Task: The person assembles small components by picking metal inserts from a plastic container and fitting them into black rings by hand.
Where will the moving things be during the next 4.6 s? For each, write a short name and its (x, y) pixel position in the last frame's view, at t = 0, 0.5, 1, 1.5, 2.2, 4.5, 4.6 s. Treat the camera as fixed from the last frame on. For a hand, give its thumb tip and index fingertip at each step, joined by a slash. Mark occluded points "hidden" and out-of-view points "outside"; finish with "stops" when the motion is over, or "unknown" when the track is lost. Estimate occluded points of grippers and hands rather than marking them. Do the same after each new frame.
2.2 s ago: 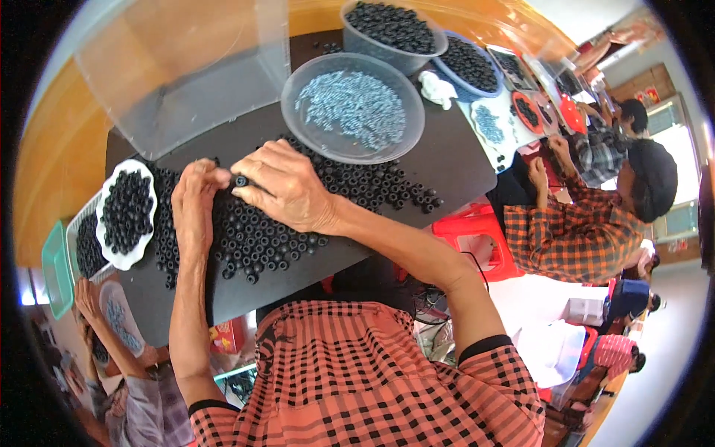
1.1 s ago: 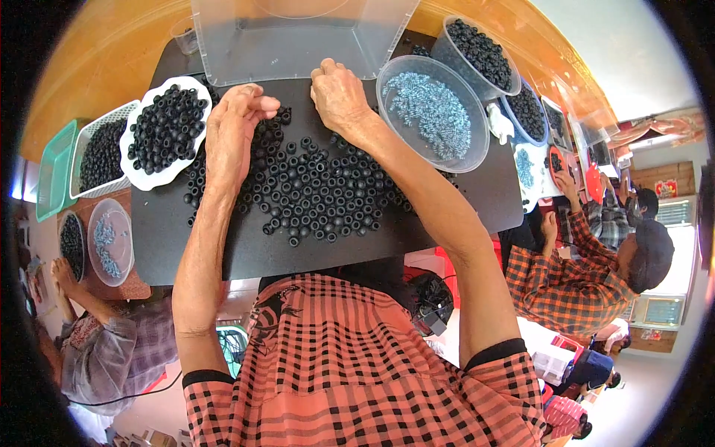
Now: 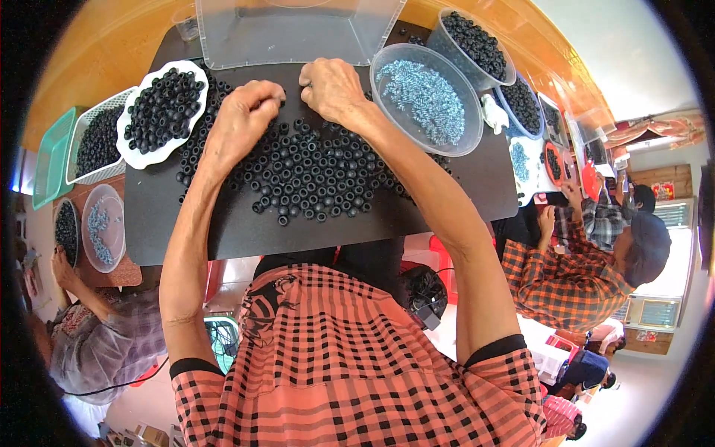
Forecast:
left hand: (272, 106)/(278, 98) (270, 131)/(279, 113) (293, 120)/(298, 101) (293, 127)/(295, 107) (301, 127)/(300, 115) (282, 114)/(290, 111) (280, 113)/(288, 110)
right hand: (310, 87)/(308, 80) (310, 100)/(305, 92) (312, 106)/(305, 98) (307, 118)/(304, 110) (303, 119)/(303, 115) (379, 106)/(379, 104) (379, 105)/(379, 103)

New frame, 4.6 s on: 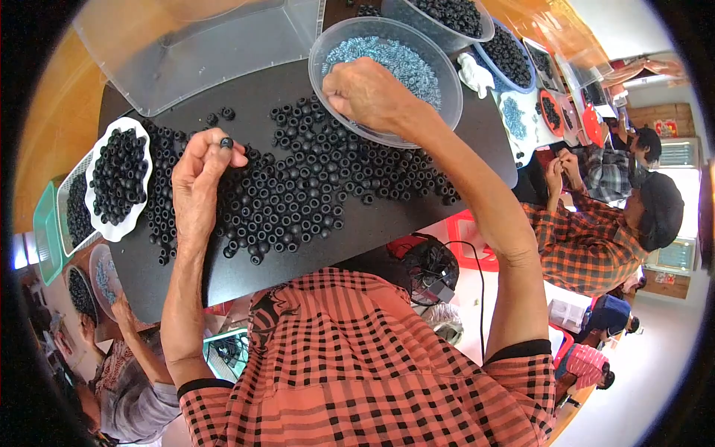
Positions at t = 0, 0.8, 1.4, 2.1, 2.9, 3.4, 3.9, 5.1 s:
black ring: (226, 143) (221, 137) (237, 144) (237, 146) (241, 146) (239, 146) (245, 154) hidden
left hand: (222, 147)/(231, 140) (216, 139)/(226, 134) (235, 152)/(241, 145) (238, 155)/(243, 141) (243, 153)/(248, 145) (235, 151)/(242, 148) (241, 157)/(249, 153) (203, 136)/(227, 137)
right hand: (334, 98)/(334, 96) (275, 143)/(268, 136) (252, 143)/(245, 134) (249, 141)/(237, 136) (251, 144)/(240, 134) (251, 159)/(235, 133) (255, 157)/(239, 140) (385, 3)/outside

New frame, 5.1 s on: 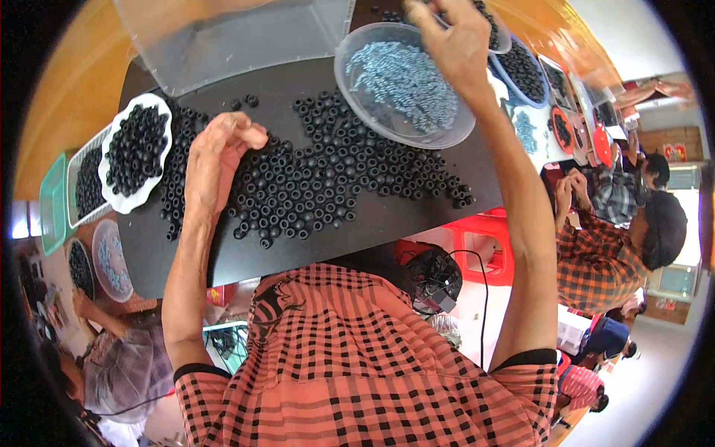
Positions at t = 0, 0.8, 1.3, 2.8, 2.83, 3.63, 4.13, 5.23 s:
black ring: hidden (274, 98) (263, 95) (246, 121) (246, 122) (218, 111) (215, 116) (237, 124)
left hand: (226, 119)/(249, 123) (204, 115)/(227, 115) (194, 115)/(214, 110) (241, 131)/(247, 113) (241, 130)/(247, 112) (213, 114)/(230, 107) (213, 121)/(226, 111) (233, 130)/(248, 124)
right hand: (410, 9)/outside (289, 124)/(279, 114) (273, 101)/(266, 86) (257, 123)/(252, 114) (257, 125)/(250, 115) (277, 145)/(270, 139) (260, 167)/(256, 159) (368, 81)/(366, 72)

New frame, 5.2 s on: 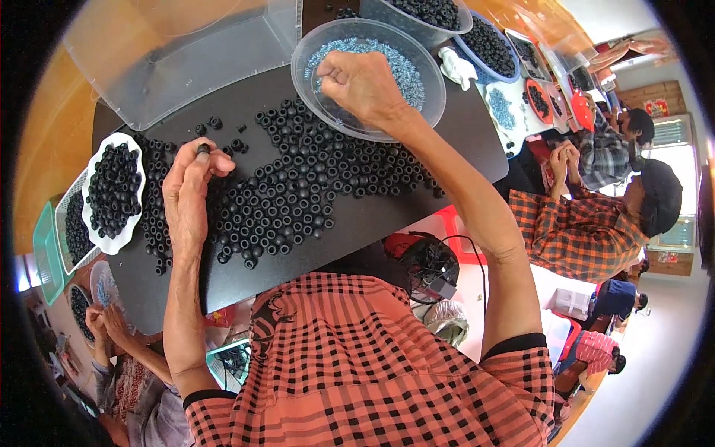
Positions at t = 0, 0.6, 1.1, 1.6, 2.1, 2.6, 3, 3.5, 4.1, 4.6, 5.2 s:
black ring: (203, 149) (207, 150) (218, 149) (217, 149) (220, 149) (191, 137) (200, 141) (217, 148) (219, 151) (221, 152) (225, 155)
left hand: (201, 155)/(215, 146) (205, 156)/(219, 147) (214, 154)/(233, 147) (212, 154)/(234, 144) (211, 152)/(229, 144) (183, 144)/(195, 133) (195, 147)/(205, 137) (216, 153)/(226, 146) (219, 156)/(228, 149) (223, 158)/(234, 153) (226, 161)/(237, 157)
right hand: (328, 82)/(325, 73) (326, 99)/(325, 94) (243, 134)/(233, 124) (225, 143)/(222, 142) (233, 158)/(217, 139) (237, 98)/(233, 82) (248, 125)/(242, 120) (225, 138)/(219, 137) (229, 147)/(219, 141) (231, 149)/(221, 143) (238, 155)/(222, 146)

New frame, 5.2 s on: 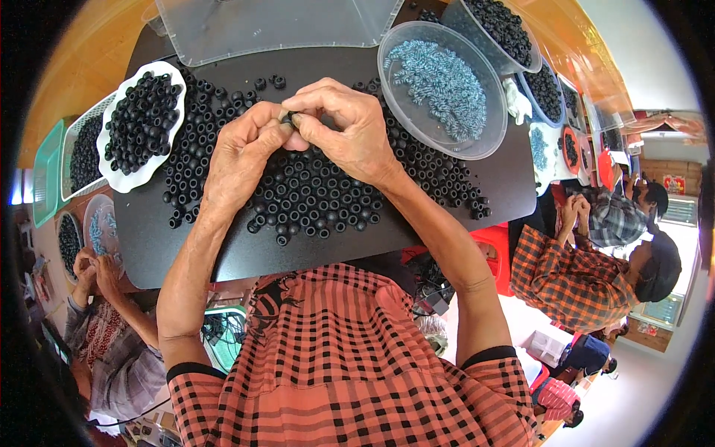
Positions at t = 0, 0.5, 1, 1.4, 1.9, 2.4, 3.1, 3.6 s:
black ring: (287, 117) (290, 121) (291, 122) (291, 116) (293, 121) (305, 113) (320, 103) hidden
left hand: (286, 124)/(298, 123) (281, 125)/(299, 119) (281, 125)/(298, 121) (280, 122)/(294, 117) (281, 123)/(293, 118) (261, 104)/(288, 111) (248, 99)/(267, 106) (237, 94)/(262, 97)
right hand: (302, 121)/(288, 107) (296, 135)/(287, 107) (292, 134)/(283, 108) (296, 130)/(290, 97) (297, 131)/(294, 106) (304, 125)/(304, 99) (314, 118)/(327, 94) (426, 33)/(428, 17)

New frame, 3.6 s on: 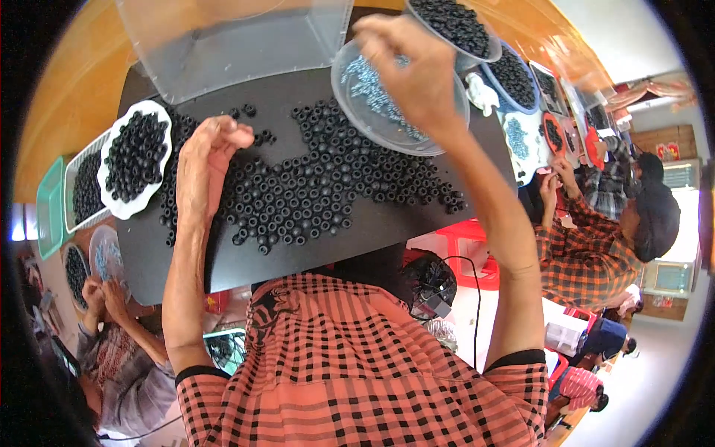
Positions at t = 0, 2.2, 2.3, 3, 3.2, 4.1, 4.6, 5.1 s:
black ring: hidden (242, 138) (241, 137) (256, 142) (266, 144) (227, 123) (254, 140) (258, 141)
left hand: (212, 126)/(235, 126) (235, 142)/(245, 134) (235, 143)/(245, 133) (252, 145)/(261, 140) (261, 148)/(268, 142) (222, 128)/(231, 121) (251, 144)/(259, 139) (255, 148)/(262, 141)
right hand: (364, 46)/(365, 31) (367, 95)/(362, 87) (375, 101)/(371, 94) (328, 111)/(325, 104) (282, 135)/(275, 127) (280, 132)/(278, 123) (270, 132)/(264, 122) (272, 134)/(263, 128)

